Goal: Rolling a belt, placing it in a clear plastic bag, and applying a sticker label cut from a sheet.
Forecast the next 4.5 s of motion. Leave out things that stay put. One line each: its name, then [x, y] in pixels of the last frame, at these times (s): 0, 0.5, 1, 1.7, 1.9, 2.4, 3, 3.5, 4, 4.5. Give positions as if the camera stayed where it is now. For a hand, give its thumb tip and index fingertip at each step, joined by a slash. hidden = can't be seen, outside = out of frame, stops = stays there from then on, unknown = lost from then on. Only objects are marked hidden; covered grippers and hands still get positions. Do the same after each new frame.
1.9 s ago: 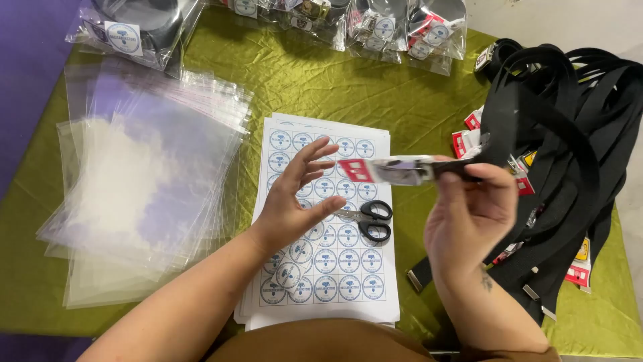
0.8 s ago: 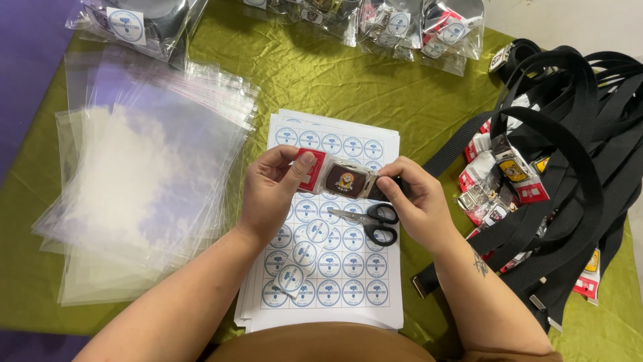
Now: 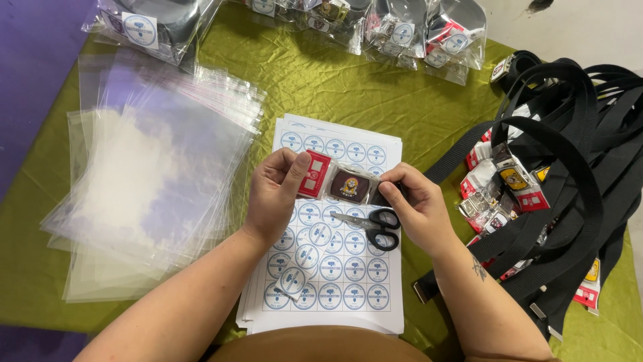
black belt with brown buckle and red tag: [396, 189] [396, 190] [371, 204] [364, 203] [367, 205] [359, 194] [360, 205] [346, 172] [352, 201] [344, 214]
left hand: [302, 156]/[305, 174] [327, 167]/[313, 136] [342, 201]/[363, 172] [338, 202]/[343, 193] [349, 203]/[346, 196] [297, 157]/[304, 173] [350, 194]/[347, 199] [265, 142]/[284, 154] [329, 181]/[342, 172] [360, 217]/[360, 198]
right hand: [382, 182]/[377, 185] [383, 180]/[379, 182] [349, 202]/[351, 194] [352, 204]/[350, 195] [355, 207]/[354, 198] [378, 200]/[377, 190] [364, 203]/[361, 193] [385, 175]/[383, 165] [380, 190]/[375, 184] [364, 203]/[363, 192]

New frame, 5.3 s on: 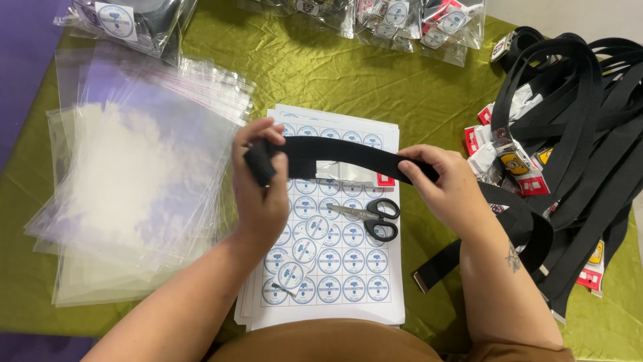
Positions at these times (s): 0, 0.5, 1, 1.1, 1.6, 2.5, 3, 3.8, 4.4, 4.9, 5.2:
black belt with brown buckle and red tag: [327, 151] [346, 210] [330, 184] [320, 174] [333, 156] [339, 206] [321, 168] [317, 166] [338, 203] [325, 176] [320, 163]
left hand: [276, 153]/[270, 123] [362, 220]/[365, 187] [293, 159]/[293, 173] [264, 147]/[271, 159] [288, 148]/[282, 157] [350, 198]/[355, 184] [268, 141]/[286, 132] [260, 141]/[275, 132] [351, 197]/[357, 181] [305, 159]/[307, 170] [283, 146]/[289, 161]
right hand: [401, 163]/[394, 155] [370, 204]/[363, 198] [378, 193]/[375, 178] [382, 189]/[378, 174] [420, 165]/[414, 155] [367, 195]/[363, 188] [403, 174]/[399, 160] [405, 169]/[400, 157] [367, 200]/[365, 182] [395, 183]/[397, 163] [410, 171]/[414, 151]

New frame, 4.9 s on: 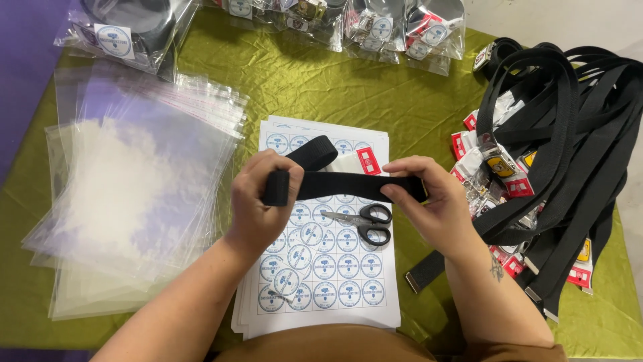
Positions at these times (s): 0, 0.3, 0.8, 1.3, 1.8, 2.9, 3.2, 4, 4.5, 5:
black belt with brown buckle and red tag: [316, 183] [311, 171] [312, 179] [322, 201] [327, 201] [329, 192] [329, 189] [330, 188] [334, 168] [338, 157]
left hand: [297, 167]/[299, 178] [275, 155]/[282, 170] [285, 162]/[287, 177] [320, 203]/[329, 198] [315, 198]/[324, 196] [314, 193]/[327, 190] [310, 194]/[329, 176] [307, 187]/[323, 178] [304, 187]/[326, 172] [322, 178]/[318, 147]
right hand: [385, 189]/[386, 169] [398, 177]/[402, 158] [382, 182]/[377, 178] [399, 150]/[392, 149] [395, 159]/[399, 135] [358, 180]/[353, 162] [352, 193]/[345, 186] [381, 176]/[376, 183] [394, 178]/[392, 170] [411, 155]/[407, 153]

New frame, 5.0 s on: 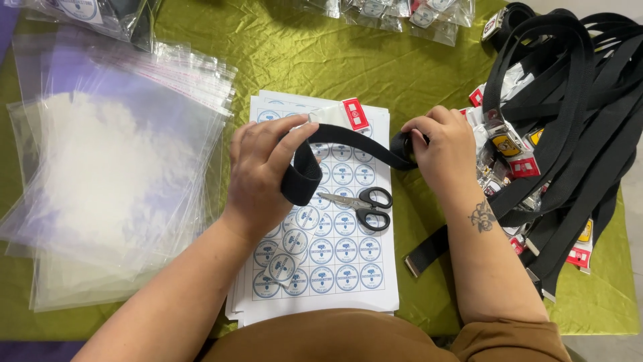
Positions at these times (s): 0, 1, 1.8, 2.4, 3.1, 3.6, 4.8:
black belt with brown buckle and red tag: [337, 136] [334, 148] [336, 154] [341, 164] [347, 150] [350, 153] [346, 159]
left hand: [320, 159]/[315, 126] [317, 162]/[286, 123] [316, 160]/[287, 123] [319, 190]/[312, 146] [326, 197]/[304, 152] [302, 163]/[303, 143] [310, 172]/[298, 132]
right hand: [413, 133]/[409, 131] [401, 159]/[390, 146] [384, 166]/[381, 159] [382, 177]/[383, 169] [393, 148]/[387, 147] [386, 149]/[393, 152] [348, 171]/[357, 144]

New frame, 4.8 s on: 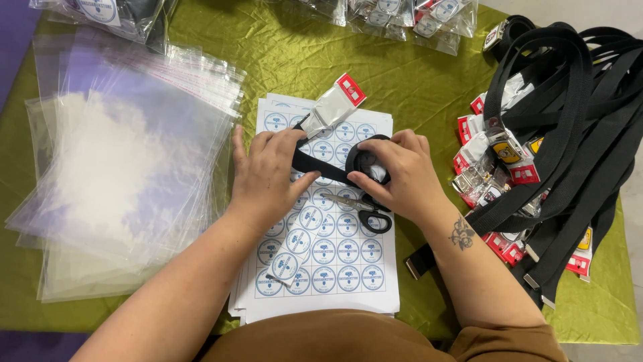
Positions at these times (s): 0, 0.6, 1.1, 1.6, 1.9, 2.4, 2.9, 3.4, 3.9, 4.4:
black belt with brown buckle and red tag: [350, 161] [347, 159] [347, 152] [343, 144] [344, 143] [345, 156] [345, 141] [355, 134] stops
left hand: [314, 173]/[303, 134] [319, 180]/[323, 136] [319, 176]/[320, 130] [317, 176]/[321, 129] [314, 169]/[316, 126] [312, 161]/[320, 131] [304, 159]/[318, 129] [305, 158]/[318, 131] [315, 175]/[313, 131] [166, 166]/[124, 129]
right hand: [351, 173]/[361, 147] [340, 186]/[338, 175] [356, 180]/[336, 156] [368, 165]/[353, 166] [377, 157]/[366, 163] [381, 154]/[369, 161] [361, 163]/[349, 157] [354, 170]/[350, 141] [351, 162]/[354, 146] [352, 164]/[357, 146]

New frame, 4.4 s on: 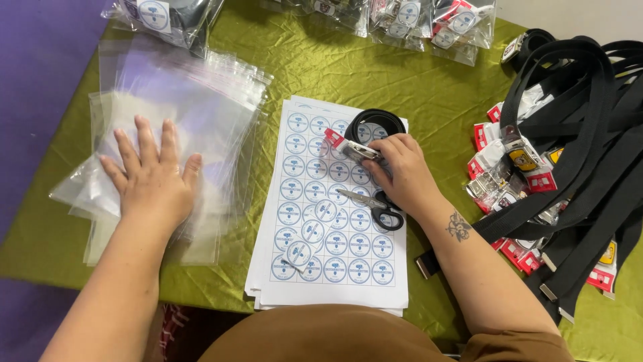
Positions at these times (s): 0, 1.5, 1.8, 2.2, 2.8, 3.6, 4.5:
black belt with brown buckle and red tag: [372, 137] [377, 132] [378, 133] [380, 130] [386, 129] [395, 128] [399, 118]
clear plastic bag: [166, 161] [272, 130] [274, 139] [274, 133] [269, 117] [275, 124] [288, 110]
left hand: [196, 155]/[163, 122] [269, 157]/[292, 134] [325, 167]/[327, 129] [348, 180]/[335, 132] [316, 149]/[329, 132] [300, 148]/[321, 131] [313, 151]/[327, 140]
right hand: [365, 163]/[371, 146] [371, 157]/[384, 144] [372, 157]/[386, 147] [373, 159]/[389, 144] [376, 160]/[395, 136] [390, 151]/[399, 139] [417, 119]/[405, 127]

